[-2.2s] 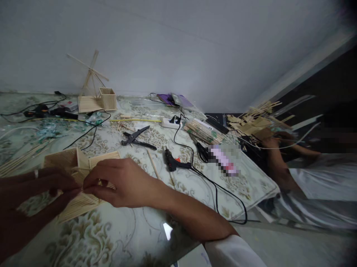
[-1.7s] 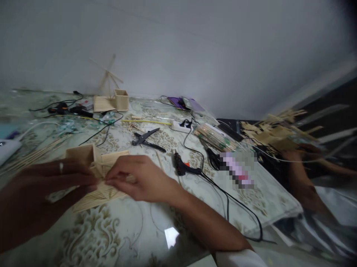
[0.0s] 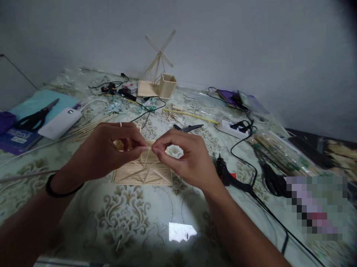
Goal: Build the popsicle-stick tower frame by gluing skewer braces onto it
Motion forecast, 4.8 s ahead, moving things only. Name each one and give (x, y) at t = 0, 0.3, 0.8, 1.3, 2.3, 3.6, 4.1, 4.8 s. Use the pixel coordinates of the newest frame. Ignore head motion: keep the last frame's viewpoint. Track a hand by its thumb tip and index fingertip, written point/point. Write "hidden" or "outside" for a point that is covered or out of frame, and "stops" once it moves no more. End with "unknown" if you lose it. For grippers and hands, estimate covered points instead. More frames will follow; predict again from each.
left hand: (145, 146)/(144, 150) (146, 146)/(145, 151) (148, 148)/(144, 149) (147, 147)/(144, 151) (127, 178)/(126, 178) (121, 166)/(117, 134) (127, 158)/(124, 128) (83, 136)/(79, 131)
right hand: (154, 149)/(154, 155) (154, 148)/(153, 154) (149, 147)/(147, 150) (147, 147)/(148, 153) (161, 179)/(162, 179) (163, 167)/(161, 162) (165, 158)/(165, 163) (198, 169)/(199, 174)

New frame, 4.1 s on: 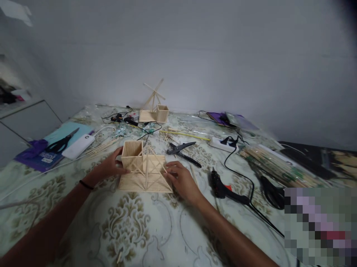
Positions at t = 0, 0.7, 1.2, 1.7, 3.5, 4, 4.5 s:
long wooden skewer: (194, 176) (194, 176) (198, 190) (189, 183) (187, 196) (195, 206) (180, 204)
long wooden skewer: hidden hidden (103, 149) (88, 148) hidden hidden outside
left hand: (131, 171)/(129, 147) (97, 154)/(94, 151) (102, 159)/(101, 153) (90, 161)/(90, 161) outside unknown
right hand: (163, 171)/(163, 176) (196, 184)/(198, 189) (193, 188)/(196, 190) (188, 175)/(190, 177) (173, 194)/(169, 196) (180, 202)/(176, 203) (180, 203)/(171, 192)

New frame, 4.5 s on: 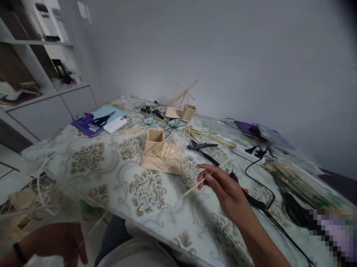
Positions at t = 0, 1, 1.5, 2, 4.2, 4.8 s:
long wooden skewer: (198, 184) (192, 136) (206, 178) (199, 176) stops
long wooden skewer: (94, 228) (125, 158) stops
left hand: (84, 254)/(84, 260) (134, 126)/(133, 126) unknown
right hand: (205, 173)/(196, 167) (191, 138)/(183, 140) (206, 176)/(197, 179) (207, 147)/(209, 144) (220, 126)/(223, 123) (211, 109)/(212, 107)

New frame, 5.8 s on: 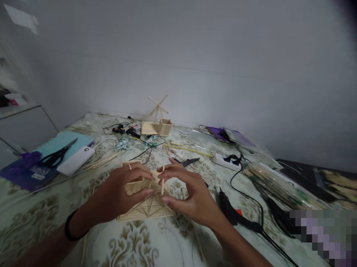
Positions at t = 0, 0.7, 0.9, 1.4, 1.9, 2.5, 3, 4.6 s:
short wooden skewer piece: (163, 181) (156, 190) (155, 190) (155, 191) (154, 189) (156, 192) (156, 190) (156, 198)
black hot glue gun: (234, 212) (234, 212) (234, 212) (234, 212) (234, 213) (235, 215) (230, 184) (214, 206)
left hand: (151, 188)/(154, 182) (151, 204)/(157, 174) (149, 201)/(155, 174) (149, 203)/(156, 177) (150, 198)/(153, 177) (153, 204)/(155, 176) (154, 205)/(155, 175) (151, 215)/(157, 178)
right hand: (156, 200)/(158, 182) (152, 214)/(152, 190) (151, 212)/(150, 189) (152, 214)/(152, 189) (207, 182)/(198, 178) (244, 225)/(234, 210) (206, 184)/(218, 191) (195, 180)/(192, 161)

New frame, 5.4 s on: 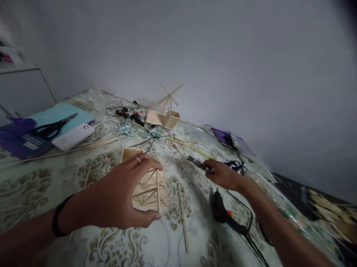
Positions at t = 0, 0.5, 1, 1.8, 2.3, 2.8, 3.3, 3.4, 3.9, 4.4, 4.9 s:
short wooden skewer piece: (158, 191) (159, 190) (159, 189) (162, 194) (163, 204) (164, 194) (169, 196) (171, 196) (157, 173) (158, 181) (157, 180)
black cutting pliers: (202, 166) (184, 209) (170, 197) (168, 199) (170, 210) (175, 211) (186, 218) (186, 221) (213, 174) (196, 159) (191, 158)
left hand: (152, 207)/(162, 171) (155, 210)/(164, 168) (157, 210)/(163, 166) (157, 217)/(165, 168) (154, 226)/(168, 173) (154, 210)/(166, 168) (156, 211)/(174, 194) (160, 224)/(177, 194) (155, 181)/(161, 170) (152, 188)/(161, 166) (152, 187)/(160, 167)
right hand: (207, 174)/(201, 171) (193, 236)/(188, 228) (174, 221)/(184, 221) (170, 230)/(186, 219) (163, 235)/(189, 225) (164, 225)/(188, 221) (171, 225)/(189, 221) (172, 229)/(185, 222) (192, 178)/(200, 186) (190, 161)/(194, 160) (185, 161)/(191, 156)

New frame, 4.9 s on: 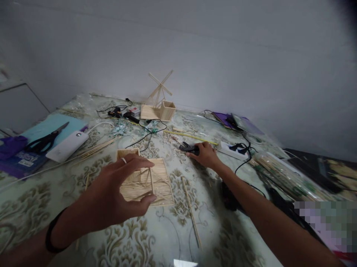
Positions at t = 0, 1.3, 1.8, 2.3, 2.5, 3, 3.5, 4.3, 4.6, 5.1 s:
short wooden skewer piece: (151, 181) (153, 180) (146, 168) (148, 171) (149, 174) (149, 175) (147, 175) (143, 166) stops
black cutting pliers: (191, 149) (180, 154) stops
black hot glue gun: (231, 198) hidden (168, 170) (169, 169) (172, 170) (173, 170) (172, 170) (174, 175) (171, 180) (171, 180)
left hand: (147, 189)/(152, 167) (149, 188)/(151, 167) (145, 179)/(143, 158) (146, 183)/(146, 161) (147, 184)/(147, 162) (148, 186)/(148, 163) (148, 186)/(147, 162) (143, 175)/(140, 154) stops

